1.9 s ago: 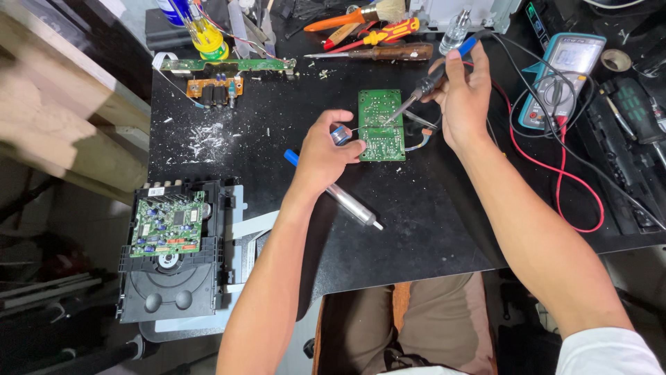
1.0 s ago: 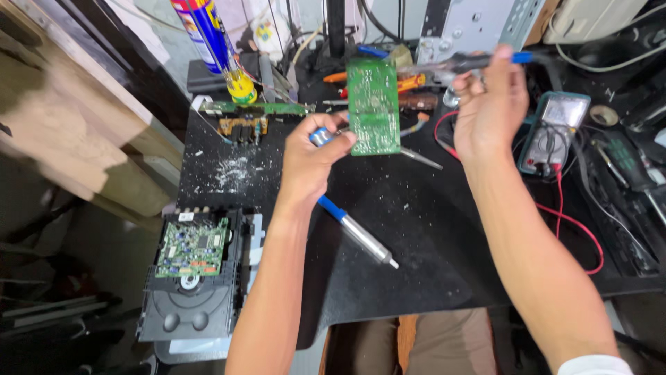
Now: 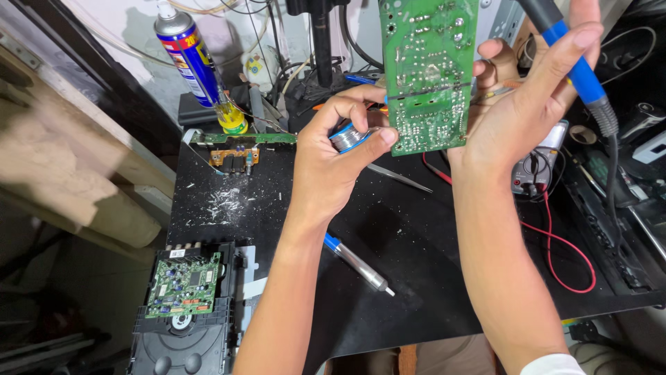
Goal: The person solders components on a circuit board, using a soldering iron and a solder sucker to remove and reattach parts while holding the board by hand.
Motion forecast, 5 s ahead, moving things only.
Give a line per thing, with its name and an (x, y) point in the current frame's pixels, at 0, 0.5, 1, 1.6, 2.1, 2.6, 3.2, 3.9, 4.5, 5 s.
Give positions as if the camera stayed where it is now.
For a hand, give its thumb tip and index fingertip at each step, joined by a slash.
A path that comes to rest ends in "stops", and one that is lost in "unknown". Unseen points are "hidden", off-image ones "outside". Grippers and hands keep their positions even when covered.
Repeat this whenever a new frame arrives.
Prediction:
green circuit board: (428, 73) (431, 74) (410, 92) (360, 167) (356, 175) stops
blue-handled soldering iron: (557, 36) (564, 31) (550, 46) (418, 130) (430, 165) (425, 170) stops
blue spool of solder wire: (348, 138) (351, 136) (341, 148) (326, 186) (329, 191) (325, 188) (326, 187) (335, 189) stops
left hand: (392, 135)/(364, 133) (396, 137)/(367, 135) (384, 146)/(356, 141) (352, 190)/(340, 182) (348, 196)/(337, 191) (346, 186)/(335, 185) (343, 191)/(341, 185) (354, 192)/(347, 181) stops
right hand: (578, 59)/(567, 14) (585, 57)/(569, 19) (581, 52)/(559, 21) (440, 133)/(441, 124) (443, 154)/(442, 155) (439, 159)/(437, 160) (436, 161)/(434, 162) stops

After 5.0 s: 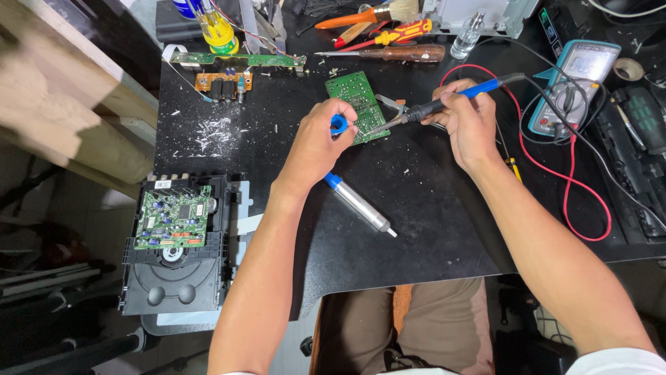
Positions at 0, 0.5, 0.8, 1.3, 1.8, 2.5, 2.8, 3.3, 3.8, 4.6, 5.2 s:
green circuit board: (358, 108) (358, 108) (358, 108) (358, 108) (358, 108) (360, 107) (365, 111) (358, 7) outside outside outside
blue-handled soldering iron: (432, 107) (431, 107) (432, 107) (432, 107) (433, 106) (448, 75) (419, 93) outside outside outside outside
blue spool of solder wire: (338, 124) (335, 123) (316, 114) (310, 114) (310, 112) (325, 125) (329, 127) (302, 77) (313, 37) (324, 35) (326, 34)
left hand: (356, 130)/(351, 117) (353, 127)/(347, 113) (334, 113)/(328, 103) (324, 109)/(319, 101) (324, 108)/(319, 99) (345, 119)/(331, 110) (351, 125)/(344, 116) (341, 64)/(331, 40) (366, 28)/outside (382, 26)/outside (382, 26)/outside
right hand: (448, 95)/(447, 96) (448, 96)/(447, 96) (449, 94)/(447, 95) (449, 96)/(448, 96) (448, 96)/(446, 96) (461, 76)/(451, 62) (409, 110)/(411, 83) (433, 20)/outside outside outside outside

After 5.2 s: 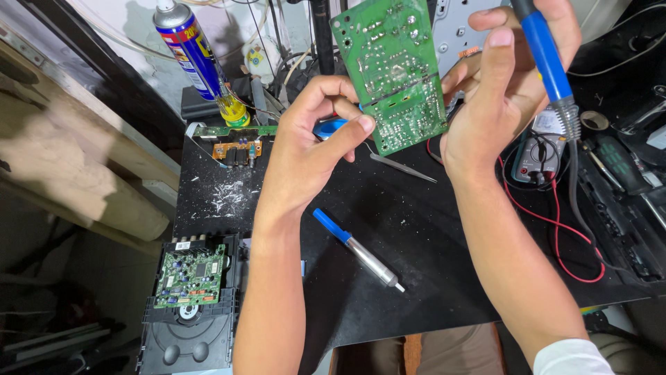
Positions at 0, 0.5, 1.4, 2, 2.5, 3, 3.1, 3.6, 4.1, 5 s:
green circuit board: (391, 73) (383, 71) (376, 73) (377, 74) (367, 69) (365, 69) (364, 69) (366, 71) (361, 74) (358, 59)
blue-handled soldering iron: (532, 23) (523, 27) (514, 26) (513, 28) (503, 30) (491, 33) (486, 33) (481, 35) (463, 41) (470, 31)
left hand: (371, 121)/(362, 99) (360, 110)/(352, 91) (348, 95)/(344, 91) (342, 94)/(343, 93) (342, 102)/(335, 86) (332, 94)/(334, 86) (329, 92)/(332, 87) (323, 88)/(335, 91) (313, 84)/(341, 89) (345, 94)/(335, 82)
right hand: (504, 37)/(537, 9) (495, 35)/(535, 9) (486, 44)/(523, 10) (483, 42)/(520, 11) (470, 46)/(508, 16) (447, 59)/(496, 18) (441, 58)/(492, 18) (426, 63)/(487, 22) (403, 85)/(445, 30) (430, 52)/(476, 13)

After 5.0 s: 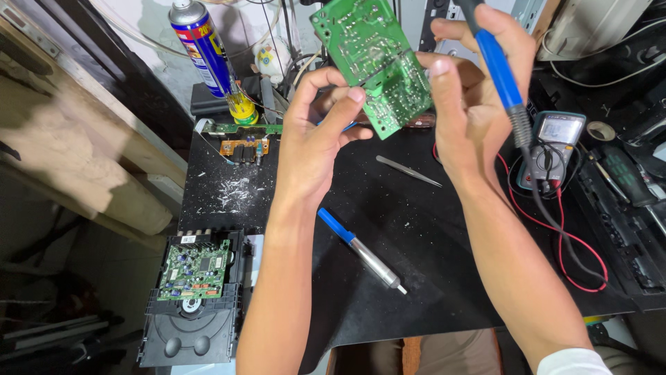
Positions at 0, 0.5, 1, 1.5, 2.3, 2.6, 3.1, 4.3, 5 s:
green circuit board: (373, 60) (369, 55) (369, 54) (373, 36) (446, 62) (457, 72) (451, 77) (492, 97) (487, 114)
blue-handled soldering iron: (483, 37) (472, 39) (469, 33) (489, 13) (588, 13) (597, 12) (592, 15) (625, 4) (587, 0)
blue spool of solder wire: (347, 126) (345, 125) (346, 123) (360, 119) (383, 113) (370, 119) (363, 126) (395, 153) (381, 151)
left hand: (358, 94)/(348, 82) (355, 96)/(346, 85) (357, 92)/(349, 82) (365, 79)/(350, 65) (422, 94)/(405, 62) (414, 113)/(414, 88) (421, 146)/(393, 32) (440, 174)/(441, 90) (424, 158)/(438, 123)
right hand: (442, 56)/(489, 20) (426, 68)/(477, 17) (420, 67)/(470, 26) (431, 60)/(489, 14) (581, 35)/(605, 5) (615, 27)/outside (618, 24)/outside (653, 29)/outside (637, 24)/outside

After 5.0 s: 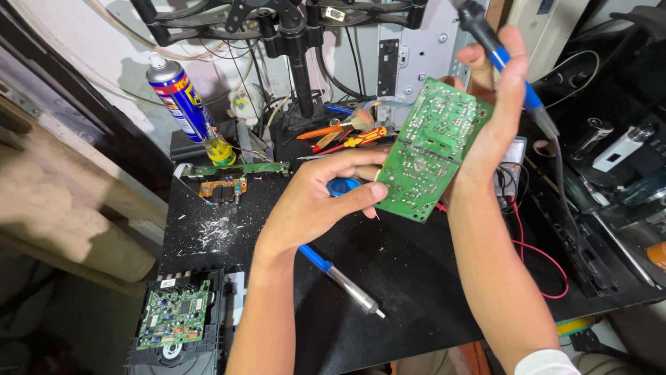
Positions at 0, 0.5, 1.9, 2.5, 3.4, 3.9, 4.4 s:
green circuit board: (432, 149) (416, 156) (368, 116) (352, 110) (369, 199) (365, 226) (367, 227)
blue-handled soldering iron: (496, 54) (473, 56) (450, 58) (431, 68) (399, 120) (389, 162) (380, 173)
blue spool of solder wire: (343, 187) (336, 186) (312, 173) (328, 180) (327, 229) (332, 243) (314, 224)
left hand: (381, 192)/(391, 159) (373, 191)/(382, 171) (336, 149)/(343, 132) (333, 150)/(354, 135) (355, 224)/(356, 217) (350, 242)/(345, 239) (328, 212)/(325, 210)
right hand: (533, 73)/(509, 33) (480, 72)/(482, 34) (412, 90)/(454, 43) (377, 114)/(432, 58) (378, 158)/(395, 112) (375, 193)/(385, 156) (377, 182)/(373, 167)

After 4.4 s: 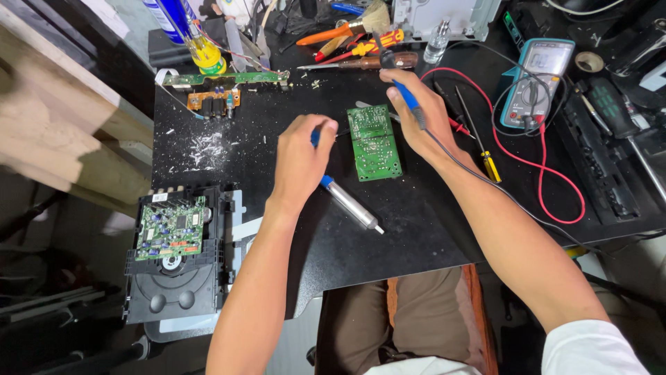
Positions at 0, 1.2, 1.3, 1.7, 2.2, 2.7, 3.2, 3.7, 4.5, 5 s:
blue-handled soldering iron: (395, 79) (392, 81) (405, 81) (454, 57) (427, 67) (431, 78) (434, 83) (431, 84) (425, 86) (425, 85)
blue spool of solder wire: (315, 136) (331, 130) (328, 131) (322, 135) (316, 134) (319, 136) (323, 137) (325, 134) stops
left hand: (332, 122)/(328, 120) (351, 125)/(344, 118) (347, 127)/(342, 120) (342, 131)/(335, 126) (330, 126)/(329, 119) (332, 132)/(334, 120) (332, 137)/(339, 119) stops
right hand: (391, 90)/(388, 72) (378, 111)/(378, 94) (385, 100)/(386, 85) (460, 54)/(446, 40) (440, 73)/(466, 50) (449, 72)/(473, 51) (452, 76)/(487, 55) (444, 79)/(483, 55) (438, 80)/(477, 53) (436, 80)/(475, 53)

